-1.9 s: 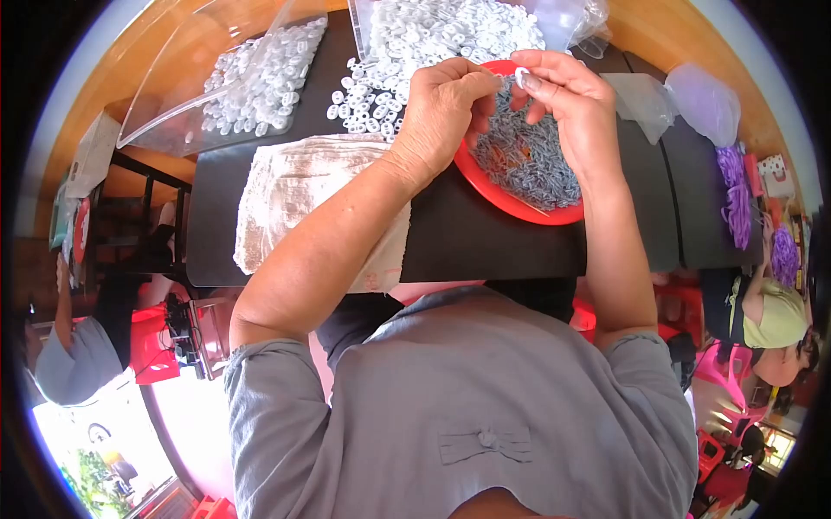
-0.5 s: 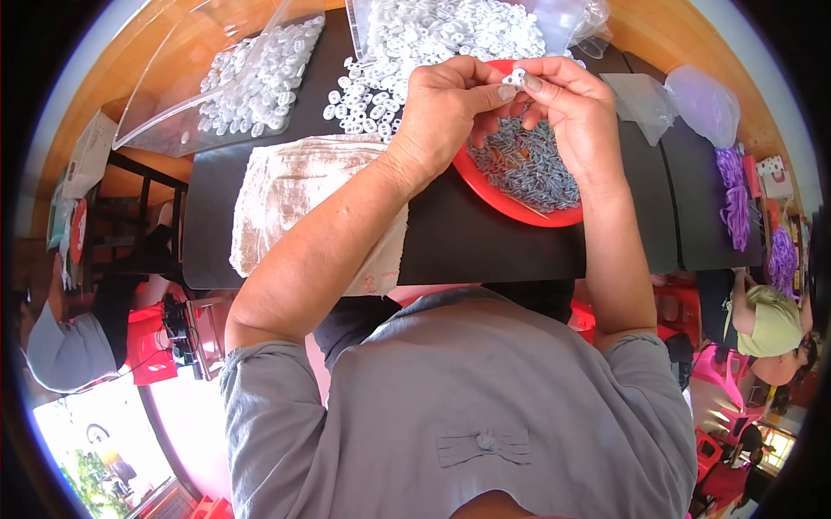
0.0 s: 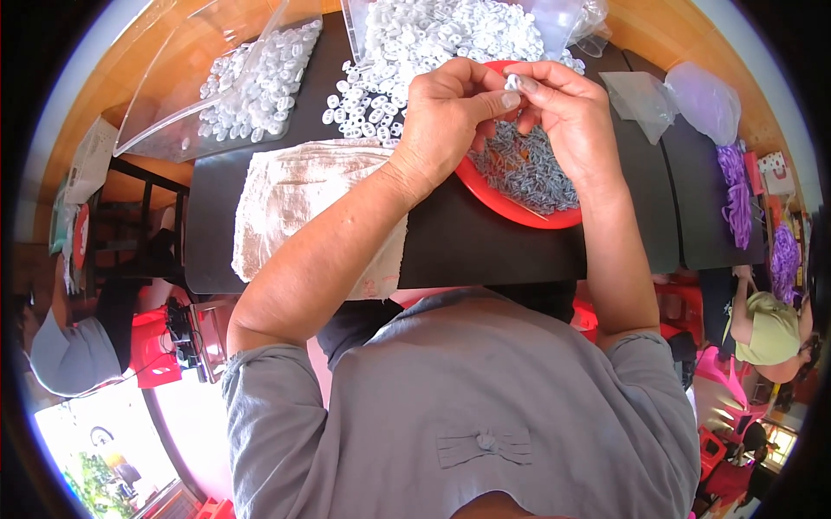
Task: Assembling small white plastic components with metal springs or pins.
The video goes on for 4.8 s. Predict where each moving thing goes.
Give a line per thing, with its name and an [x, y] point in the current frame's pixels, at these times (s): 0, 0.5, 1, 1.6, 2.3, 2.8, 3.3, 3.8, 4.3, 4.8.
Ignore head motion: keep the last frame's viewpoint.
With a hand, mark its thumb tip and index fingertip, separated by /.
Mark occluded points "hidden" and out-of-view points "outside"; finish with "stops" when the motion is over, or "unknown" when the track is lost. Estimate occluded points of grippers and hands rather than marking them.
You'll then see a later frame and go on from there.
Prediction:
white oval plastic piece: [513, 83] [514, 95] [511, 99] [507, 102] [505, 106] [506, 105] [497, 93] hidden hidden hidden
left hand: [512, 95]/[503, 94] [518, 120]/[511, 86] [522, 122]/[516, 89] [524, 120]/[512, 96] [526, 132]/[516, 102] [524, 130]/[516, 101] [519, 107]/[502, 90] [176, 22]/outside [401, 103]/[397, 100] [463, 89]/[461, 98]
right hand: [526, 79]/[509, 73] [531, 84]/[517, 85] [526, 85]/[507, 92] [523, 91]/[508, 103] [521, 95]/[505, 109] [520, 95]/[511, 113] [520, 83]/[500, 95] [504, 123]/[510, 113] [510, 106]/[515, 109] [518, 98]/[511, 98]

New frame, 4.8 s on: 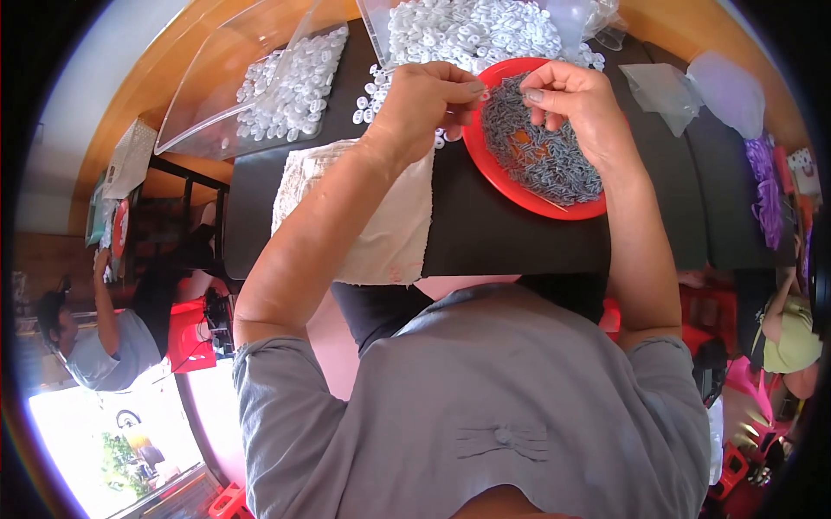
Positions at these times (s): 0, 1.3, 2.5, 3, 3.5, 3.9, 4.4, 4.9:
small translucent plastic piece: [484, 95] [519, 109] [524, 110] [526, 107] [516, 101] [515, 90] [514, 82] [512, 83]
left hand: [479, 88]/[479, 96] [512, 105]/[517, 99] [524, 108]/[523, 111] [520, 102]/[522, 103] [503, 90]/[513, 94] [509, 85]/[510, 82] [505, 81]/[509, 87] [504, 79]/[510, 90]
right hand: [532, 93]/[526, 93] [549, 97]/[531, 77] [552, 93]/[537, 69] [538, 100]/[524, 74] [525, 92]/[521, 84] [521, 87]/[519, 81] [526, 82]/[521, 77] [533, 78]/[527, 76]

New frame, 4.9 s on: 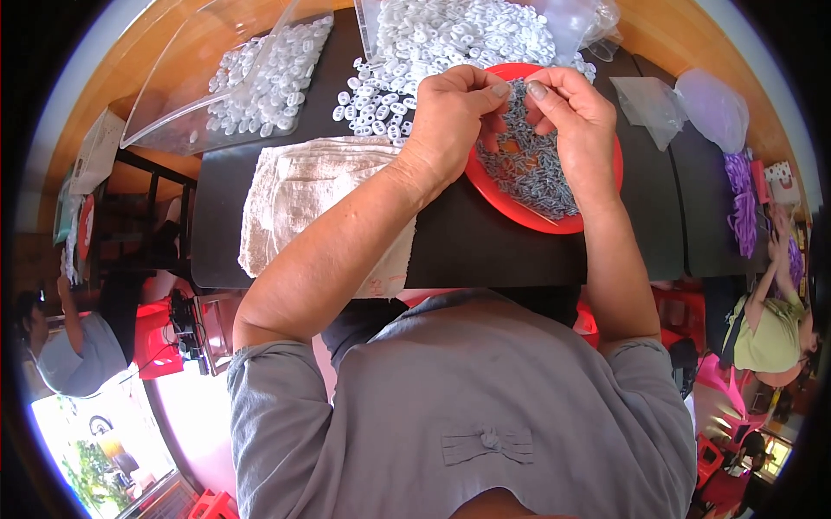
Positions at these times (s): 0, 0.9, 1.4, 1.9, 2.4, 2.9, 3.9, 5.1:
small translucent plastic piece: [510, 90] [510, 87] [512, 90] [511, 99] hidden hidden hidden [473, 70]
white oval plastic piece: hidden hidden hidden hidden hidden hidden [450, 52] [485, 87]
left hand: [502, 85]/[507, 96] [503, 88]/[502, 93] [508, 94]/[504, 102] [507, 98]/[506, 104] [516, 123]/[514, 126] [512, 132]/[514, 128] [519, 133]/[514, 130] [465, 69]/[471, 75]
right hand: [533, 86]/[526, 84] [519, 90]/[514, 94] [525, 91]/[521, 93] [519, 98]/[514, 104] [462, 49]/[464, 46] [431, 76]/[435, 67] [450, 53]/[450, 50] [492, 85]/[482, 82]

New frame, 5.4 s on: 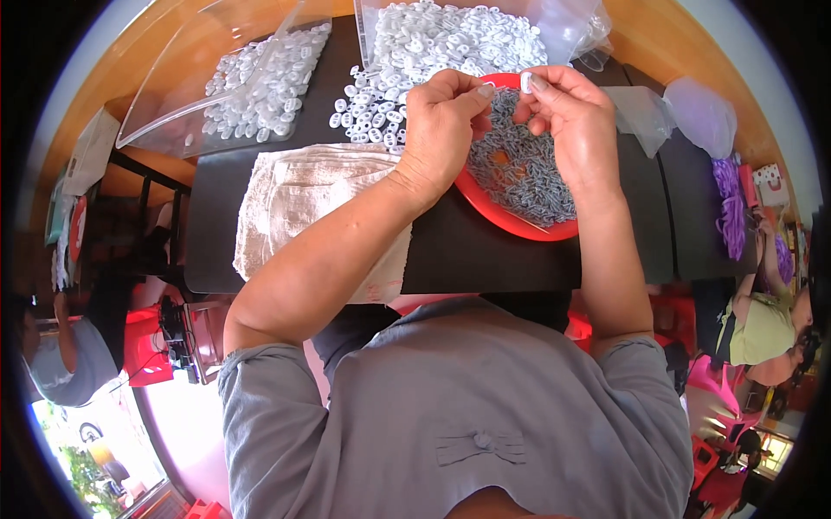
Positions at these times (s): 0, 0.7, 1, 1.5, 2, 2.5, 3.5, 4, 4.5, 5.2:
white oval plastic piece: [526, 82] [516, 89] [515, 89] [502, 89] [521, 92] [513, 106] [490, 80] hidden hidden hidden
left hand: [487, 89]/[488, 98] [496, 89]/[490, 97] [495, 91]/[492, 97] [489, 90]/[491, 97] [528, 105]/[518, 92] [528, 120]/[516, 102] [508, 82]/[486, 78] [183, 34]/[167, 31] [424, 130]/[405, 119] [413, 126]/[403, 119]
right hand: [535, 79]/[523, 76] [523, 86]/[513, 84] [520, 88]/[512, 83] [514, 86]/[503, 86] [537, 84]/[523, 94] [526, 95]/[515, 113] [515, 85]/[505, 103] [494, 135]/[494, 128] [506, 119]/[504, 119] [508, 106]/[503, 106]

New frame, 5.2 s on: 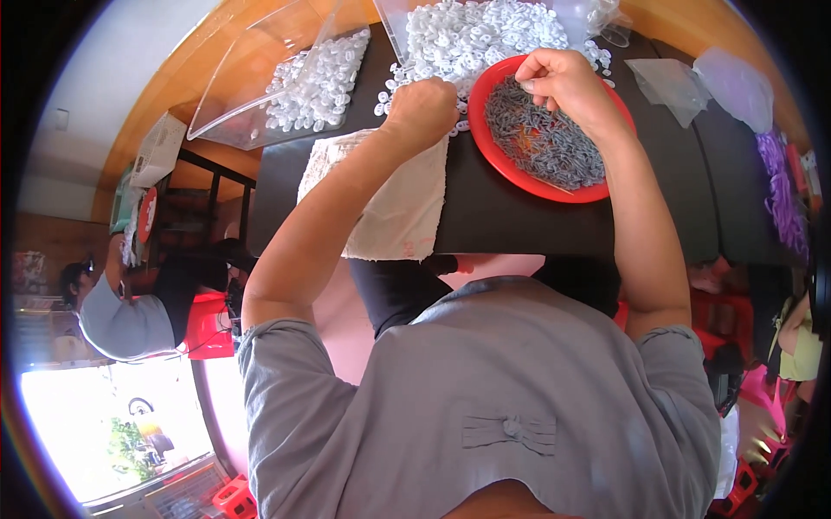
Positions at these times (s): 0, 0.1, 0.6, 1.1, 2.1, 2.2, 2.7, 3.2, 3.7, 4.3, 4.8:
small translucent plastic piece: hidden hidden [510, 93] [528, 81] hidden hidden hidden [514, 78] [517, 82] hidden hidden
left hand: [450, 112]/[441, 107] [454, 110]/[444, 104] [502, 84]/[505, 93] [522, 83]/[524, 83] [526, 104]/[525, 100] [525, 104]/[523, 100] [521, 99]/[515, 93] [504, 77]/[517, 78] [513, 81]/[516, 83] [535, 84]/[539, 92] [532, 86]/[534, 90]
right hand: [527, 83]/[523, 84] [527, 81]/[524, 82] [532, 82]/[525, 79] [540, 74]/[527, 65] [529, 82]/[531, 97] [530, 84]/[533, 100] [531, 84]/[531, 97] [520, 66]/[519, 68] [518, 75]/[518, 70] [555, 71]/[548, 59] [549, 65]/[542, 59]

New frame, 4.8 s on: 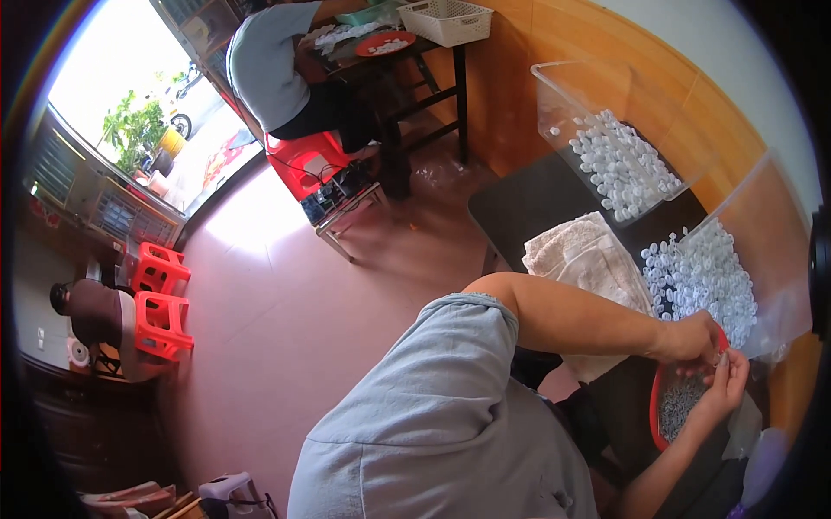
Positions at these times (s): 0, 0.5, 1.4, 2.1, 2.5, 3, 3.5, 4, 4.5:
left hand: [713, 362]/[710, 363] [709, 344]/[705, 345] [718, 347]/[711, 351] unknown

